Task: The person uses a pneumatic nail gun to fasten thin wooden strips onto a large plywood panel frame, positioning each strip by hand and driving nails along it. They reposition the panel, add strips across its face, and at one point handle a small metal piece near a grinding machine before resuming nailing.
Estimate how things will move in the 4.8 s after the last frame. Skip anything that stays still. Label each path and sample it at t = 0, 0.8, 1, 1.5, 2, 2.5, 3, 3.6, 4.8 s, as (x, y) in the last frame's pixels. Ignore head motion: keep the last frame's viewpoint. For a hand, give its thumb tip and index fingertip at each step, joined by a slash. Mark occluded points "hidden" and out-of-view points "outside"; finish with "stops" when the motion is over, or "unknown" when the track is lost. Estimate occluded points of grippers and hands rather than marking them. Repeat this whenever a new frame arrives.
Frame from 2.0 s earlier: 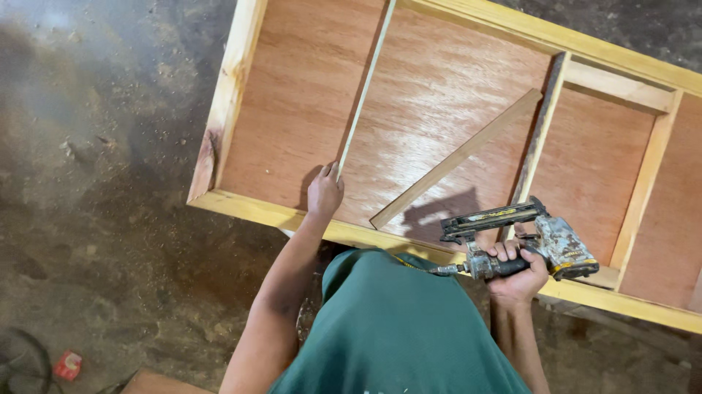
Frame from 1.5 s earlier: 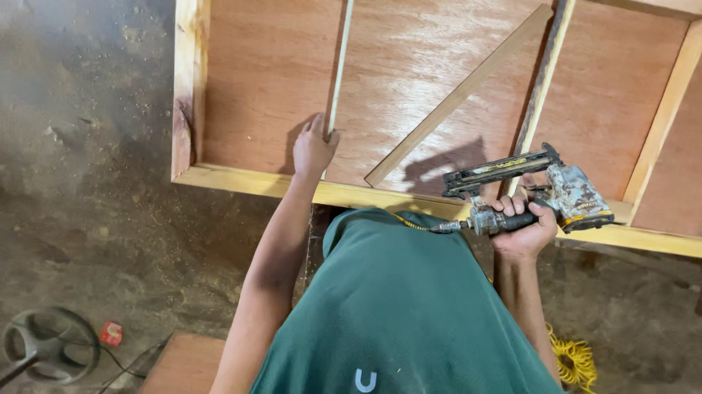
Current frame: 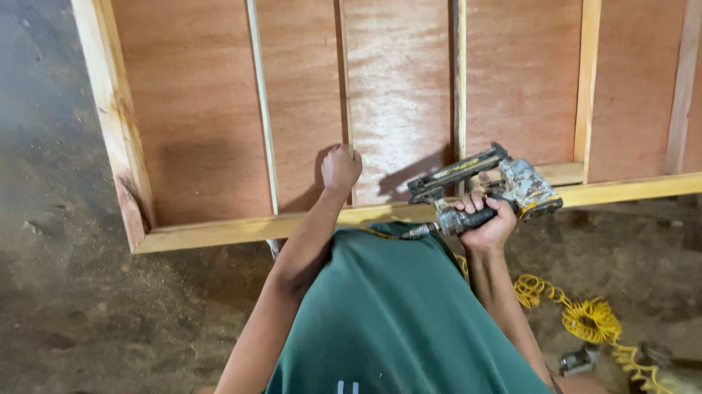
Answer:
pneumatic nail gun: (490, 192) (469, 179) (419, 218) (400, 213) (401, 214) (400, 215) (398, 213) (398, 212) (408, 208)
brown thin wooden strip: (346, 93) (353, 130) (355, 133) (358, 153) (358, 161) (358, 164) stops
yellow coiled air hose: (589, 320) (570, 302) (559, 300) (457, 261) (470, 274) (468, 274) (468, 274) (467, 273) (482, 265)
left hand: (355, 152)/(349, 156) (365, 150)/(348, 144) (368, 150)/(349, 140) (364, 145)/(356, 148) (365, 141)/(359, 145) (366, 142)/(358, 145) (367, 141)/(359, 142) (365, 142)/(358, 144) (363, 164)/(351, 161)
right hand: (492, 201)/(483, 176) (465, 193)/(466, 193) (417, 231)/(419, 229) (396, 223)/(401, 226) (402, 225)/(402, 224) (398, 226)/(400, 228) (397, 224)/(399, 227) (396, 224)/(399, 226) (412, 210)/(412, 208)

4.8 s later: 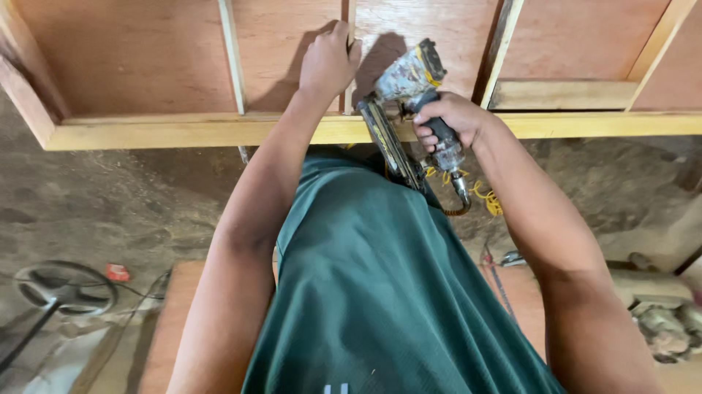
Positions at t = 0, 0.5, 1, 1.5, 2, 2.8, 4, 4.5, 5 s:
pneumatic nail gun: (412, 115) (407, 110) (418, 96) (373, 57) (373, 49) (359, 106) (307, 107) (267, 98) (261, 98)
pale thin wooden strip: (231, 55) (231, 55) (231, 55) (231, 55) (231, 55) outside outside outside outside
brown thin wooden strip: (351, 46) (349, 53) outside stops
yellow coiled air hose: (486, 197) (464, 173) (514, 228) (454, 150) (465, 130) (433, 218) (416, 234) (351, 176) (346, 177)
left hand: (360, 40)/(345, 34) (354, 44)/(340, 40) (338, 55)/(331, 65) (425, 89)/(437, 94) (432, 74)/(451, 75) (274, 28)/(236, 4) (233, 11)/(223, 7) stops
right hand: (418, 119)/(417, 116) (414, 117)/(402, 120) (418, 112)/(412, 111) (345, 79)/(361, 82) (343, 77)/(363, 71) (358, 118)/(354, 116) (307, 124)/(303, 119) (268, 118)/(278, 118) (263, 118)/(269, 118)

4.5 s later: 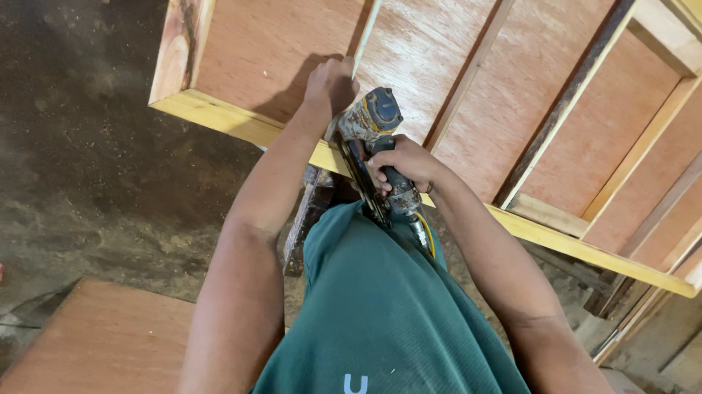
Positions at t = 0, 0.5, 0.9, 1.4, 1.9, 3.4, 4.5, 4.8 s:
pneumatic nail gun: (375, 148) (371, 146) (370, 147) (390, 156) (370, 160) (347, 105) (394, 155) (414, 191)
pale thin wooden strip: (364, 42) (364, 41) (364, 43) (374, 16) stops
yellow coiled air hose: (426, 232) (424, 232) (425, 233) (464, 292) (432, 249) (432, 166) (436, 230) (473, 308)
left hand: (354, 75)/(349, 69) (357, 74)/(351, 68) (357, 73)/(351, 69) (339, 86)/(327, 89) (338, 185)/(339, 188) (371, 137)/(380, 143) (379, 178)/(376, 179) (371, 189)/(373, 191)
right hand: (370, 163)/(374, 166) (366, 162)/(367, 163) (365, 161)/(368, 164) (388, 164)/(391, 168) (378, 167)/(361, 166) (312, 108)/(342, 117) (386, 171)/(381, 166) (410, 210)/(409, 208)

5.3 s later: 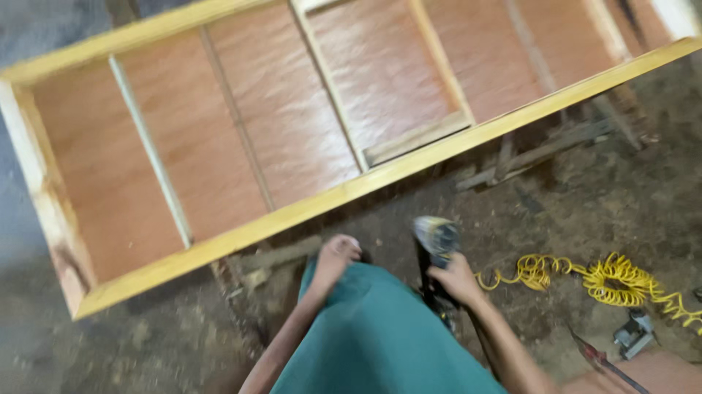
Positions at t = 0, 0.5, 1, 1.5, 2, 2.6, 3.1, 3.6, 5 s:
pneumatic nail gun: (438, 260) (525, 312) (599, 306) outside outside outside outside outside outside
yellow coiled air hose: (614, 280) (659, 263) outside outside outside hidden hidden outside outside
left hand: (353, 243)/(357, 244) (414, 241)/(409, 243) (519, 230)/(508, 230) (620, 196)/(610, 196) outside outside/(701, 2) outside outside outside
right hand: (431, 270)/(432, 270) (506, 312)/(502, 315) (586, 301)/(582, 304) outside outside outside outside outside outside

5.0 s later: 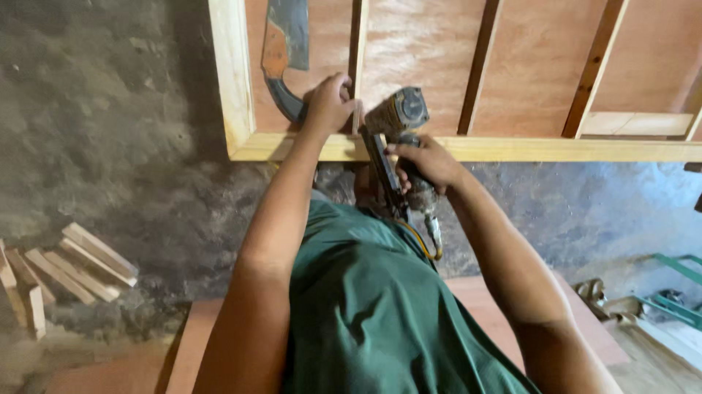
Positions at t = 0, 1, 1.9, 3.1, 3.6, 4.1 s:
pneumatic nail gun: (398, 148) (392, 149) (395, 148) (387, 152) (391, 130) (366, 117)
yellow coiled air hose: (417, 239) (420, 243) (417, 243) (418, 241) (435, 236) (428, 217)
left hand: (363, 101)/(352, 80) (366, 107)/(353, 90) (366, 107)/(353, 91) (362, 181)/(368, 183) (392, 164)/(397, 164) (393, 138)/(412, 140)
right hand: (392, 150)/(389, 159) (383, 154)/(391, 169) (385, 153)/(386, 164) (403, 153)/(386, 158) (380, 126)/(384, 146) (331, 120)/(364, 132)

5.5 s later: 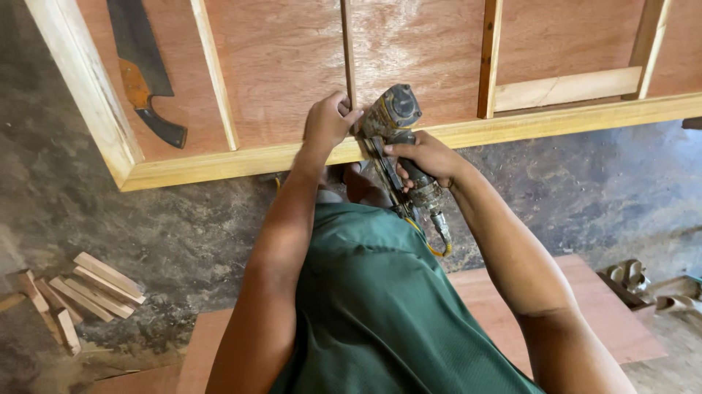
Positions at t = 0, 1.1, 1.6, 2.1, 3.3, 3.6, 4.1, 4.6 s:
pneumatic nail gun: (395, 144) (401, 138) (412, 137) (404, 148) (380, 105) (387, 109) (513, 192) (556, 150)
yellow coiled air hose: (430, 245) (432, 248) (442, 245) (427, 215) (452, 206) (446, 221) (482, 272) (571, 248)
left hand: (361, 112)/(349, 107) (367, 115)/(354, 111) (367, 157)/(363, 164) (376, 170)/(379, 173) (398, 129)/(413, 131) (402, 135)/(414, 136) (406, 143)/(402, 141) (473, 124)/(468, 127)
right hand: (388, 148)/(392, 159) (392, 137)/(395, 148) (416, 132)/(417, 143) (415, 139)/(407, 154) (344, 115)/(380, 122) (354, 116)/(387, 129) (508, 199)/(493, 187) (552, 159)/(543, 159)

